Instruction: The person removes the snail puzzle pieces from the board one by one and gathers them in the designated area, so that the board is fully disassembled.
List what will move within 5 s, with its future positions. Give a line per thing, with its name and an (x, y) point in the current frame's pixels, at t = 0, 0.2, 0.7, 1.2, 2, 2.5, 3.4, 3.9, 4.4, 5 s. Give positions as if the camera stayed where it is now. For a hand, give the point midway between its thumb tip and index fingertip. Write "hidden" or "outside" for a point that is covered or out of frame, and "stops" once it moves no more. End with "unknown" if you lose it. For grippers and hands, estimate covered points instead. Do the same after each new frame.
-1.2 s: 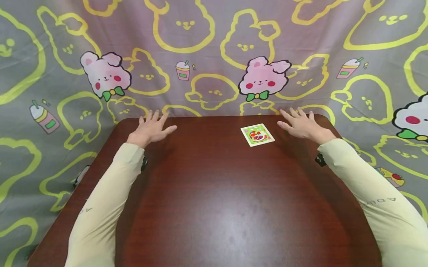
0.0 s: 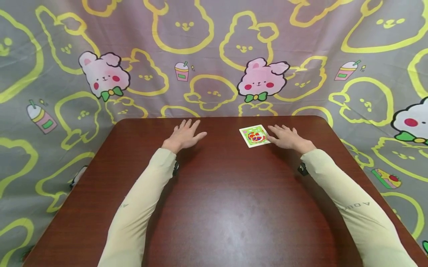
square wooden puzzle board: (255, 136) (255, 136) (255, 136) (255, 136) (251, 139) (248, 142) (240, 148) (234, 152) (229, 157) (228, 159)
pink and green puzzle piece: (246, 132) (246, 132) (246, 132) (246, 132) (243, 135) (240, 138) (232, 143) (227, 147) (220, 151) (219, 153)
green puzzle piece with red edge: (253, 131) (253, 131) (253, 131) (253, 131) (251, 134) (247, 137) (239, 142) (234, 146) (228, 151) (227, 153)
green and white corner puzzle piece: (259, 130) (259, 130) (259, 130) (259, 130) (258, 134) (254, 136) (247, 142) (241, 145) (236, 150) (235, 152)
right hand: (268, 131) (267, 133) (266, 135) (265, 139) (263, 148) (260, 150) (253, 156) (248, 161) (244, 167) (238, 162)

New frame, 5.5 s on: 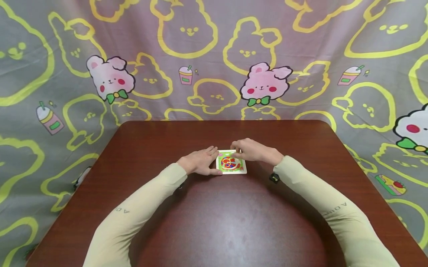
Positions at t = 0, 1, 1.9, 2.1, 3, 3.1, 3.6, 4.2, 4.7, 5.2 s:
pink and green puzzle piece: (222, 156) (222, 156) (222, 156) (222, 156) (222, 154) (221, 153) (222, 153) (224, 152) (232, 149) (242, 152)
right hand: (231, 154) (225, 155) (221, 156) (222, 156) (223, 155) (223, 155) (224, 155) (224, 152) (232, 149) (243, 151)

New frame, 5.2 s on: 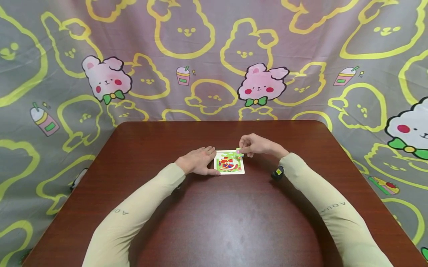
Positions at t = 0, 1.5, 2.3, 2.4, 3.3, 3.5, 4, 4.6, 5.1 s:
pink and green puzzle piece: (239, 152) (255, 156) stops
right hand: (240, 151) (256, 154) (250, 152) (249, 152) (233, 153) (232, 154) (229, 156) stops

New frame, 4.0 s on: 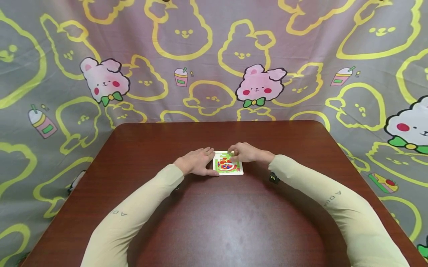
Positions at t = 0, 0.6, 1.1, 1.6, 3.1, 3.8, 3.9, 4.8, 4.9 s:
green puzzle piece with red edge: (227, 156) (227, 156) (227, 156) (226, 156) (225, 156) (231, 151) (233, 151) (251, 151) (253, 151)
right hand: (228, 157) (227, 158) (227, 158) (227, 157) (227, 158) (232, 152) (235, 153) (253, 151) (255, 152)

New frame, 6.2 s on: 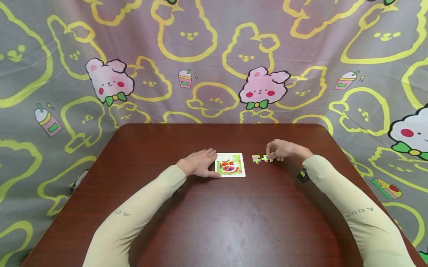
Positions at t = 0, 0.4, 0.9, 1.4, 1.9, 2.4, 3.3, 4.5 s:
right hand: (268, 157) (270, 157) (270, 156) (262, 154) (250, 154) (241, 157) (237, 159) (237, 158)

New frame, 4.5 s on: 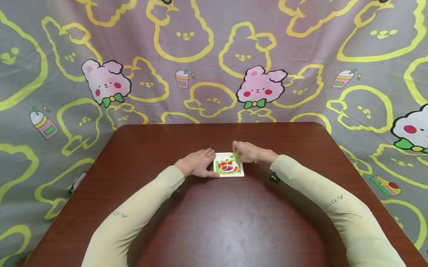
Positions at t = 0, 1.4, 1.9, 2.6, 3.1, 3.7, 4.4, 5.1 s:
green and white corner puzzle piece: (235, 156) (247, 154) (261, 154) (276, 157) (279, 158) (279, 158) (279, 158) hidden
right hand: (235, 158) (248, 152) (262, 152) (278, 154) (280, 156) (280, 155) (268, 148) (246, 151)

